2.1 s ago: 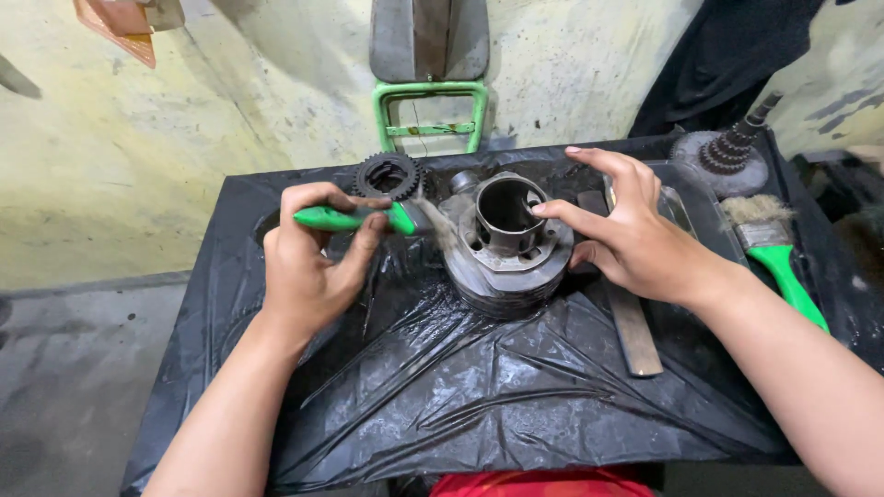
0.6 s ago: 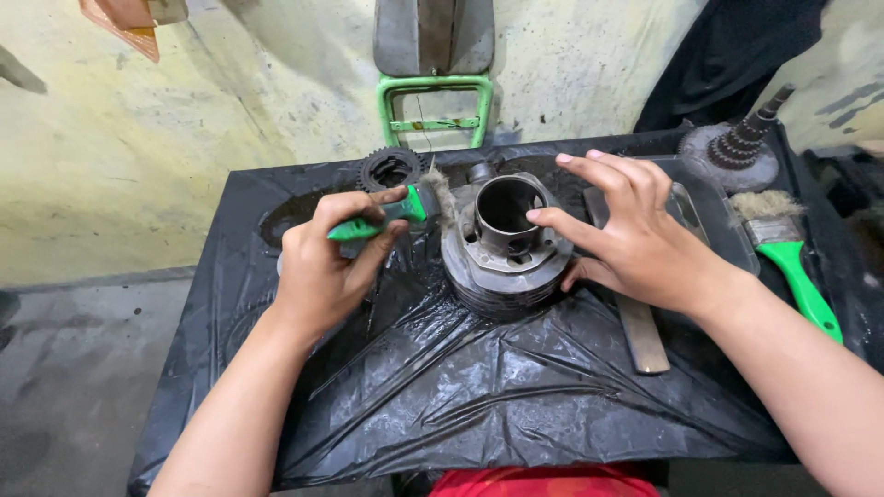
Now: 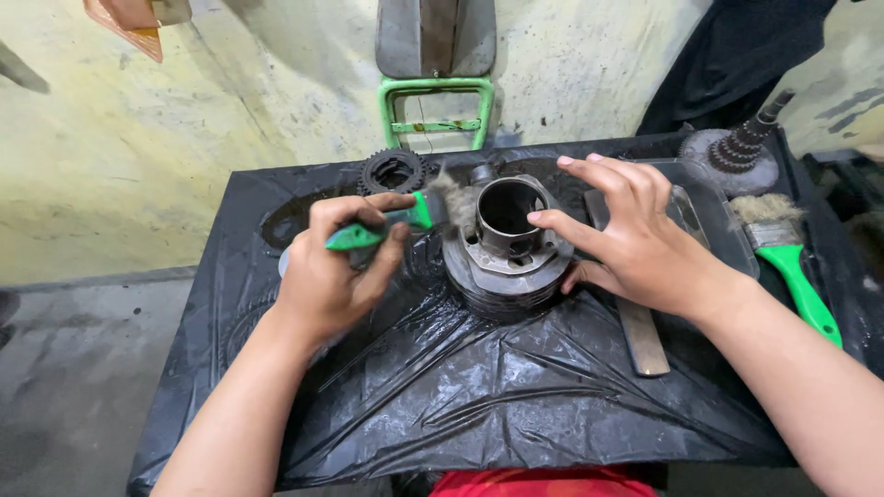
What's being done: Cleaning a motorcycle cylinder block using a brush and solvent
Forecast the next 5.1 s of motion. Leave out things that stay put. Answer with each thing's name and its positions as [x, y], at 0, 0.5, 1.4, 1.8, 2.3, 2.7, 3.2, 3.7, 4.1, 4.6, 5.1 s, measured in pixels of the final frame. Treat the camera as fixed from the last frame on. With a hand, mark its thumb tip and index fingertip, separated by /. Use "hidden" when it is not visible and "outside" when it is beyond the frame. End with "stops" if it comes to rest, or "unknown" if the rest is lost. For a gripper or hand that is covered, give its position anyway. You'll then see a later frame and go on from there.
small green-handled brush: [402, 217] [381, 206] [411, 283] [400, 277] [400, 272] [391, 274] [413, 282] [394, 262] [396, 262] [420, 282] [423, 287]
motorcycle cylinder block: [508, 250] [507, 249] [507, 248] [508, 248] [508, 249] [502, 238] [498, 232] [498, 227] stops
left hand: [403, 234]/[370, 218] [387, 215]/[347, 195] [421, 289]/[386, 267] [412, 278]/[372, 258] [408, 273]/[369, 250] [400, 274]/[359, 256] [427, 287]/[400, 256] [410, 263]/[379, 246] [413, 263]/[383, 255] [432, 291]/[397, 282] [436, 302]/[400, 300]
right hand: [557, 280]/[538, 219] [555, 280]/[538, 218] [548, 286]/[541, 222] [531, 303]/[526, 232] [548, 260]/[541, 224] [509, 277]/[512, 215] [540, 261]/[523, 202] [498, 275]/[509, 210] [527, 266]/[525, 189] [512, 271]/[521, 204] [541, 248]/[536, 193]

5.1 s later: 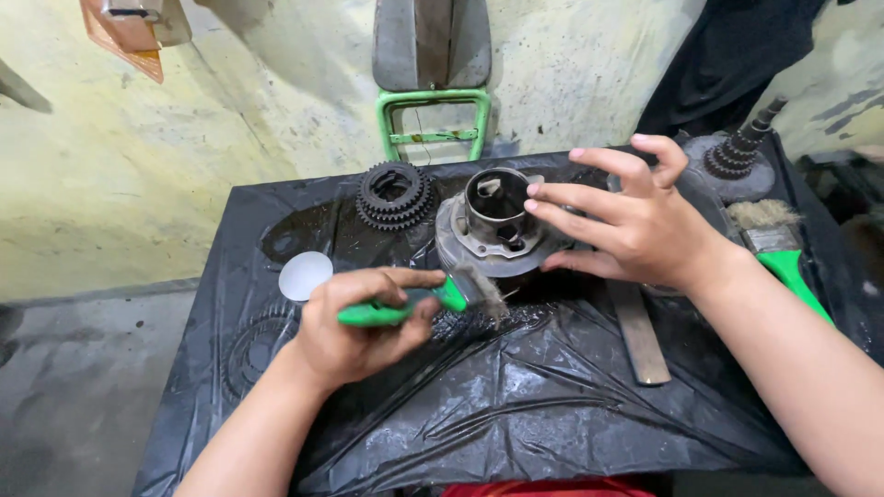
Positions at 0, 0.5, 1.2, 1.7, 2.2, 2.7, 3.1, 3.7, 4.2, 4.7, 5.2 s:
small green-handled brush: [421, 301] [400, 282] [418, 293] [428, 319] [472, 358] [477, 358] [483, 359] [412, 298] [407, 283] [492, 332] [484, 333]
left hand: [435, 316]/[399, 315] [405, 294]/[397, 248] [423, 307]/[392, 266] [444, 339]/[416, 341] [504, 387]/[473, 397] [500, 386]/[481, 397] [509, 386]/[488, 400] [436, 309]/[412, 315] [413, 295]/[401, 265] [497, 367]/[485, 346] [488, 365]/[490, 365]
right hand: [538, 260]/[531, 206] [544, 259]/[528, 208] [541, 256]/[526, 206] [543, 258]/[528, 206] [541, 258]/[526, 205] [544, 256]/[527, 205] [542, 260]/[525, 209] [541, 258]/[526, 207] [542, 257]/[527, 206] [542, 257]/[525, 207] [605, 222]/[525, 209]

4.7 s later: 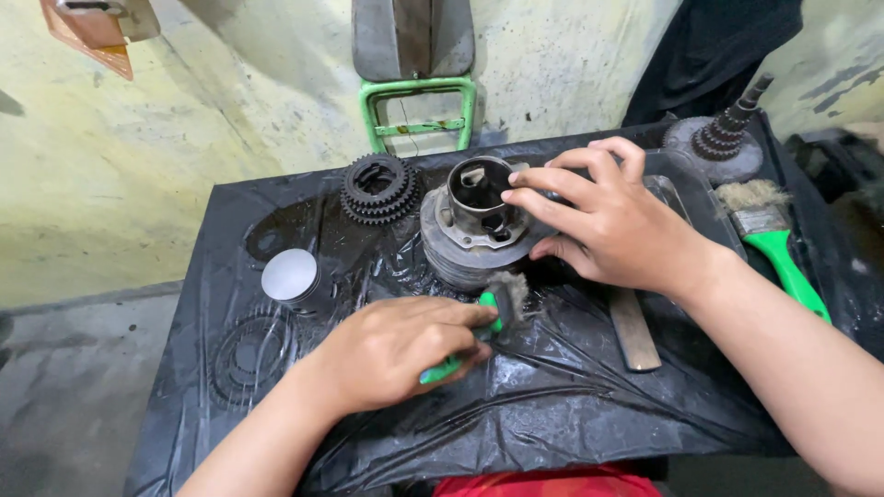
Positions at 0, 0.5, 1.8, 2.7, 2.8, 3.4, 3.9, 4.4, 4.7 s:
small green-handled brush: [478, 324] [470, 326] [387, 250] [379, 263] [378, 264] [397, 288] [413, 294] [414, 304] [395, 276]
left hand: [483, 359]/[471, 339] [474, 358]/[477, 357] [340, 275]/[387, 248] [394, 270]/[346, 235] [390, 266]/[340, 233] [409, 293]/[371, 257] [435, 303]/[404, 296] [430, 315]/[398, 292] [388, 288]/[391, 224]
right hand: [530, 246]/[510, 196] [592, 209]/[510, 197] [571, 214]/[509, 195] [493, 275]/[497, 208] [507, 277]/[505, 211] [511, 286]/[498, 216] [500, 275]/[491, 213] [506, 261]/[494, 214] [509, 262]/[497, 213]

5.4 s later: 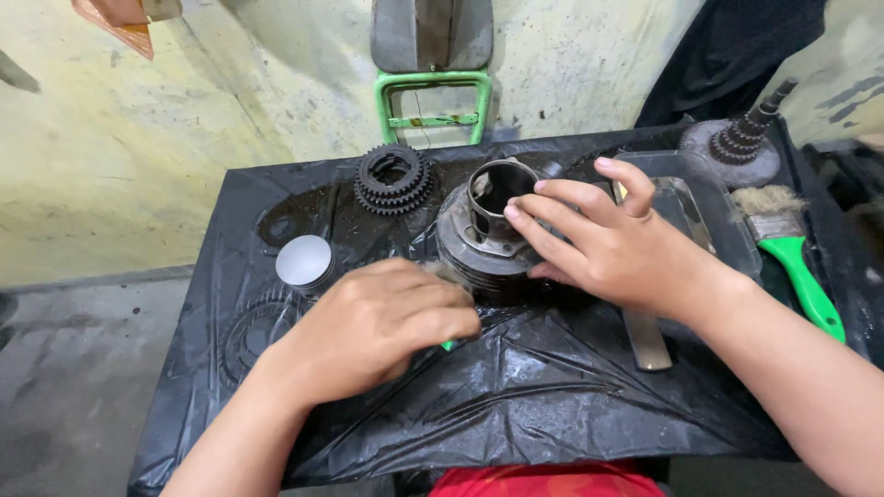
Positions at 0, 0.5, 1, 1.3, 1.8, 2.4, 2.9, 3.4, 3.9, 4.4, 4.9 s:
small green-handled brush: [445, 315] [465, 320] [416, 268] [445, 282] [417, 269] [462, 302] [481, 305] [430, 266] [401, 244] [402, 266] [382, 244]
motorcycle cylinder block: [500, 232] [499, 233] [505, 229] [515, 224] [515, 222] [516, 222] [515, 223] [516, 223] [515, 222] [512, 233] [508, 238]
left hand: [444, 327]/[469, 323] [450, 323]/[484, 346] [391, 268]/[417, 255] [443, 297]/[431, 253] [425, 279]/[396, 243] [476, 318]/[443, 303] [497, 324]/[467, 310] [443, 273]/[422, 262] [413, 263]/[381, 244] [408, 274]/[363, 243] [390, 249]/[349, 228]
right hand: [524, 261]/[513, 212] [526, 262]/[504, 221] [545, 255]/[567, 248] [585, 196]/[560, 190] [545, 268]/[534, 199] [550, 252]/[529, 201] [551, 255]/[531, 199] [553, 257]/[531, 199] [536, 265]/[524, 200] [555, 259]/[544, 212] [568, 249]/[543, 209]

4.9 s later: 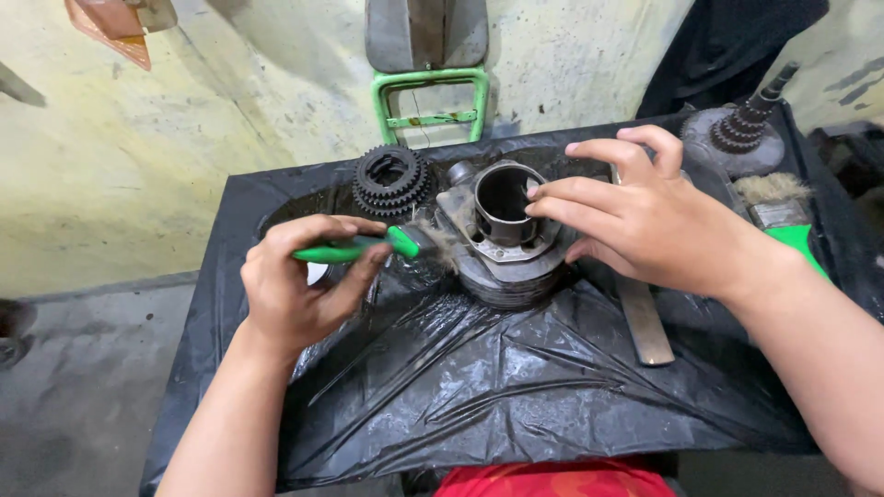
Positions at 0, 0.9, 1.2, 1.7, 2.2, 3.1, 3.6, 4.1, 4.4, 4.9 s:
small green-handled brush: [376, 246] [383, 235] [420, 296] [421, 298] [410, 286] [411, 284] [421, 296] [426, 290] [420, 286] [448, 314]
left hand: [385, 251]/[341, 232] [384, 234]/[347, 222] [427, 305]/[393, 300] [440, 305]/[421, 299] [427, 304]/[396, 285] [416, 299]/[379, 281] [429, 305]/[404, 279] [431, 292]/[403, 257] [430, 288]/[402, 261] [461, 319]/[439, 292]
right hand: [566, 245]/[538, 206] [559, 262]/[531, 209] stops

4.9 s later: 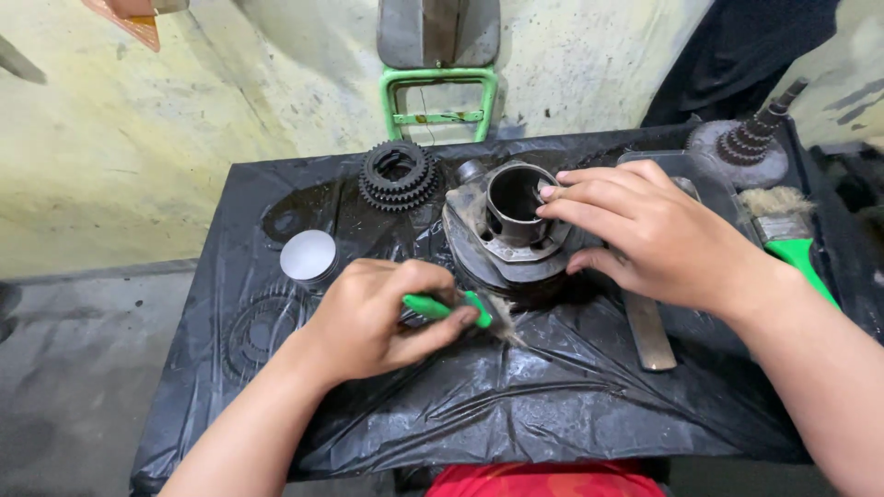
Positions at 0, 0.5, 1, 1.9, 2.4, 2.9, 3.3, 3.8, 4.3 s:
small green-handled brush: [459, 311] [420, 266] [416, 272] [408, 246] [404, 242] [407, 256] [428, 288] [420, 275] [396, 235]
left hand: [471, 317]/[451, 288] [424, 269]/[396, 248] [425, 284]/[406, 267] [416, 265]/[398, 252] [414, 255]/[394, 245] [419, 275]/[398, 264] [435, 295]/[414, 280] [431, 279]/[404, 272] [406, 244]/[384, 232]

